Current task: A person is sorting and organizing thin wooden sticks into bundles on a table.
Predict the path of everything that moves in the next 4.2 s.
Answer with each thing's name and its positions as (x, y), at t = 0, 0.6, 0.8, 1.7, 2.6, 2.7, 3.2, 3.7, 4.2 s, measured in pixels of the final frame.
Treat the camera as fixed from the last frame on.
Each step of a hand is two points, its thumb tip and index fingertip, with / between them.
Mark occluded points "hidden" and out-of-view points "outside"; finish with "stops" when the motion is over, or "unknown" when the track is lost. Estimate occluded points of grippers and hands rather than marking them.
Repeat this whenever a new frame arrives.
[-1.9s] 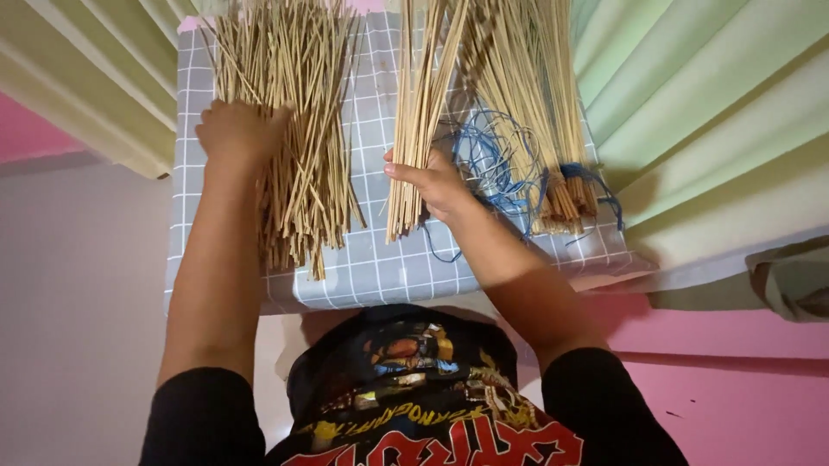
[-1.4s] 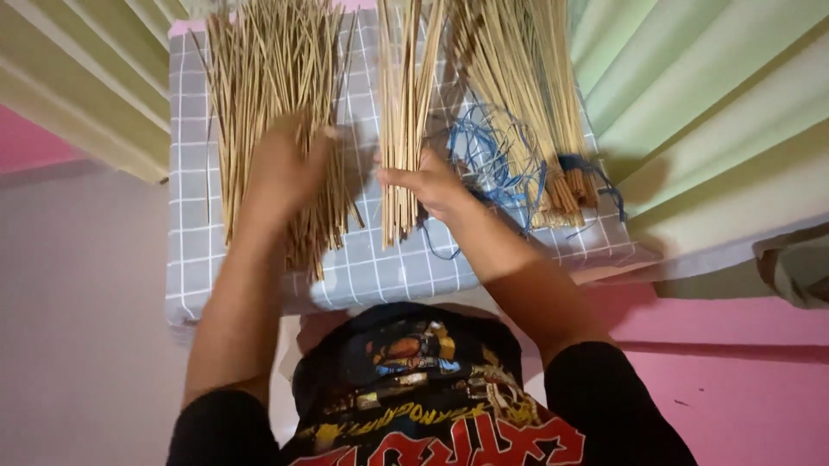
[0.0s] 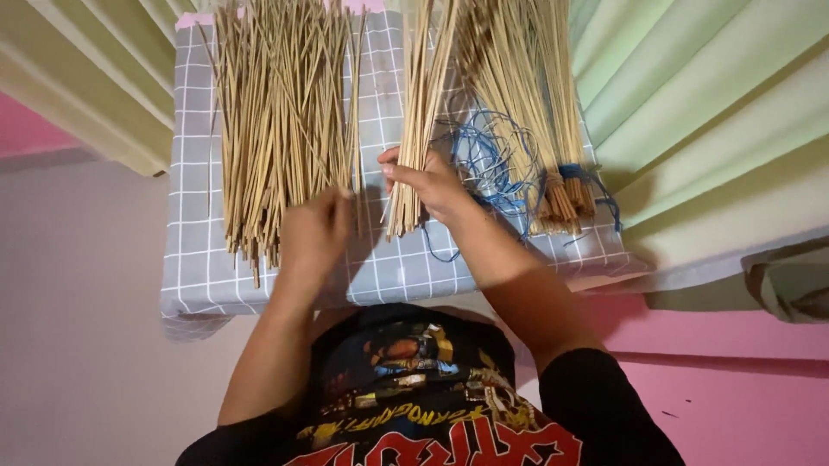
handful of thin wooden sticks: (418, 114) (410, 117) (416, 115) (423, 113) (426, 109) (426, 107) (409, 110) (412, 109) (399, 108)
left hand: (353, 200)/(350, 205) (383, 212)/(377, 210) (359, 197)/(356, 214) (346, 203)/(353, 207) (303, 176)/(309, 185) (289, 168)/(288, 178) (355, 202)/(355, 216) (305, 178)/(291, 177) (345, 191)/(349, 213)

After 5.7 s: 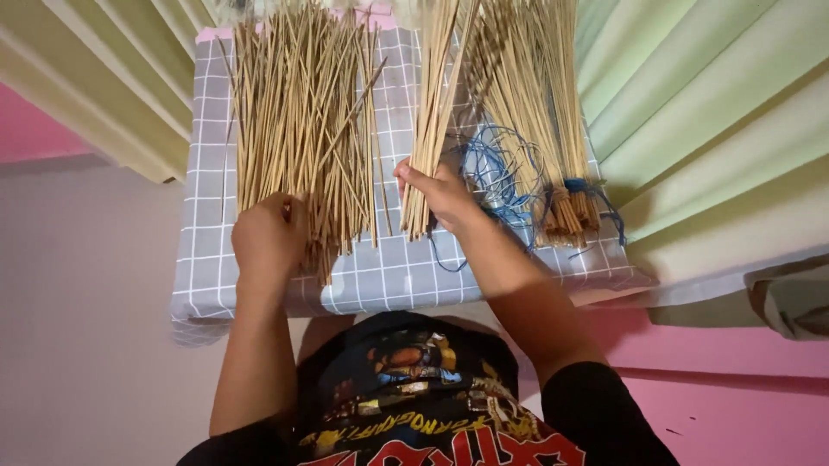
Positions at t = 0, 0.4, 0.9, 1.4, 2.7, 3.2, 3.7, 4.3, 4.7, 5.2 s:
handful of thin wooden sticks: (431, 119) (420, 123) (430, 121) (414, 123) (429, 125) (425, 122) (432, 122) (404, 126) (426, 124) (414, 126)
left hand: (297, 205)/(294, 210) (392, 225)/(389, 226) (289, 189)/(287, 199) (389, 229)/(389, 224) (372, 217)/(372, 206) (329, 196)/(328, 196) (333, 201)/(339, 213) (396, 240)/(392, 239) (326, 204)/(324, 211) (374, 229)/(369, 234)
right hand: (402, 168)/(398, 171) (385, 190)/(386, 180) (395, 177)/(397, 178) (390, 192)/(395, 192) (391, 186)/(390, 182) (393, 185)/(398, 185) (394, 176)/(397, 185) (396, 186)/(407, 201) (398, 170)/(406, 195) (398, 168)/(403, 205)

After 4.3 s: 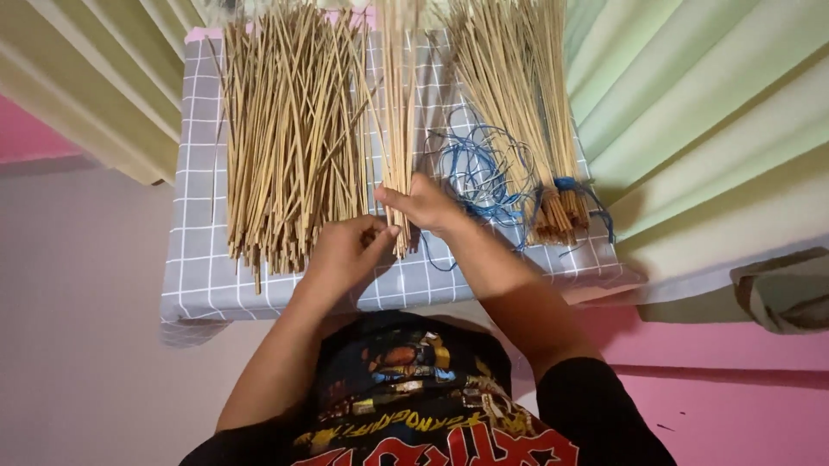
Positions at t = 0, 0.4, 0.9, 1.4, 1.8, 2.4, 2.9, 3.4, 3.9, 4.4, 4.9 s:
handful of thin wooden sticks: (398, 124) (420, 123) (408, 124) (397, 128) (379, 131) (409, 124) (396, 128) (411, 126) (416, 127) (437, 128) (424, 126)
left hand: (390, 238)/(386, 237) (320, 202)/(317, 210) (368, 227)/(363, 232) (406, 224)/(391, 222) (373, 182)/(374, 186) (306, 175)/(310, 177) (408, 228)/(403, 223) (348, 208)/(350, 211) (384, 228)/(381, 222) (342, 197)/(345, 202) (397, 228)/(389, 231)
right hand: (390, 184)/(401, 200) (392, 168)/(400, 193) (391, 167)/(397, 203) (385, 182)/(399, 218) (377, 193)/(396, 223) (394, 164)/(396, 194) (389, 170)/(388, 204) (393, 170)/(393, 199) (387, 177)/(388, 199) (393, 173)/(390, 191) (391, 175)/(384, 189)

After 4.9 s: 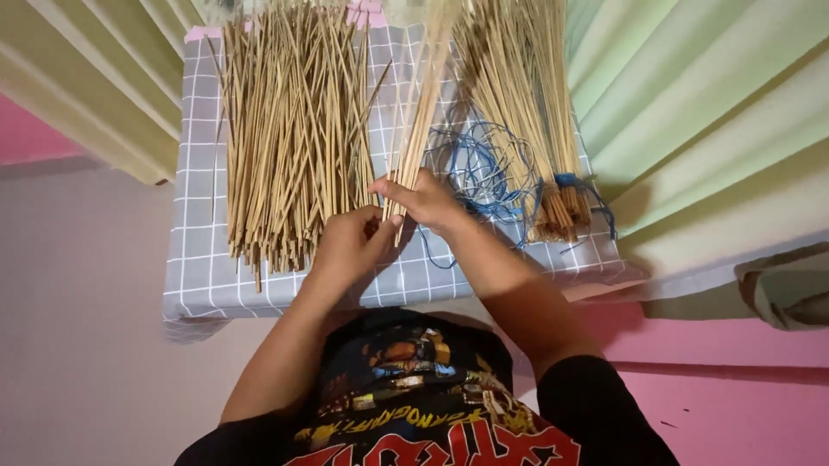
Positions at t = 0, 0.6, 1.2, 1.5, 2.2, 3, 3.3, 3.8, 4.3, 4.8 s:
handful of thin wooden sticks: (420, 122) (424, 122) (410, 127) (418, 126) (404, 129) (404, 128) (412, 127) (420, 125) (411, 131) (418, 130)
left hand: (393, 225)/(386, 228) (315, 183)/(306, 181) (362, 213)/(368, 219) (295, 184)/(294, 191) (369, 215)/(373, 220) (391, 228)/(396, 224) (341, 199)/(349, 207) (314, 199)/(308, 202) (376, 214)/(379, 235) (306, 188)/(299, 190)

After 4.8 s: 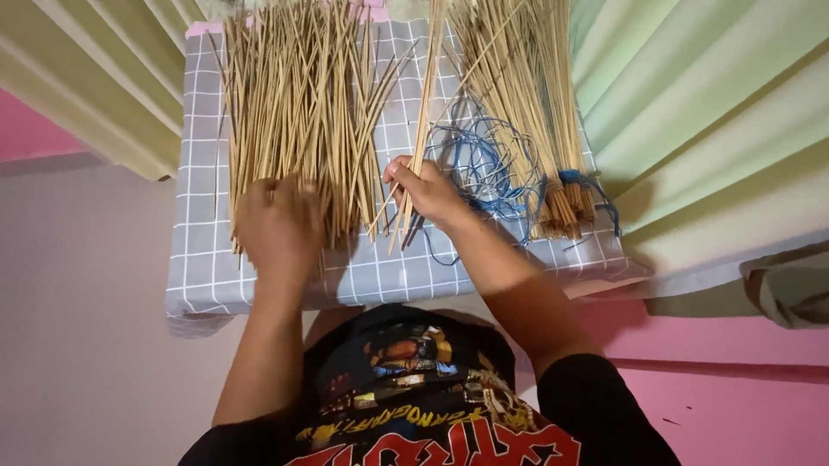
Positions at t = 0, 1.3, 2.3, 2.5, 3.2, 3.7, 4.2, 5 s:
handful of thin wooden sticks: (422, 127) (403, 124) (418, 118) (402, 123) (427, 112) (397, 113) (434, 109) (420, 120)
left hand: (309, 186)/(302, 187) (401, 234)/(401, 224) (360, 217)/(363, 217) (402, 234)/(402, 227) (320, 200)/(317, 206) (403, 235)/(401, 237) (311, 196)/(316, 210) (330, 205)/(324, 217)
right hand: (395, 163)/(388, 182) (391, 168)/(369, 194) (405, 152)/(380, 176) (395, 163)/(364, 176) (422, 140)/(398, 159) (394, 162)/(378, 183) (421, 142)/(407, 148) (411, 149)/(388, 160)

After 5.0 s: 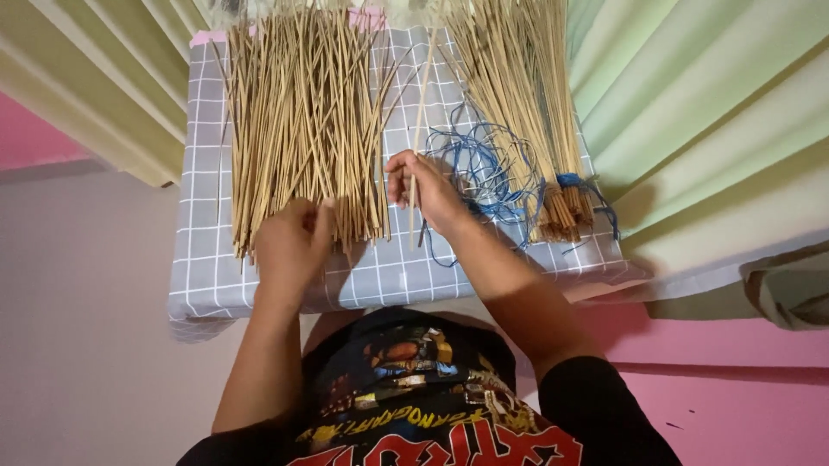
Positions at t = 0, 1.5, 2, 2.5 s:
left hand: (331, 208)/(325, 220) (246, 211)/(234, 208) (259, 211)/(238, 192) (263, 212)/(245, 196)
right hand: (411, 153)/(388, 164) (541, 173)/(553, 156) (515, 207)/(534, 184) (509, 218)/(514, 195)

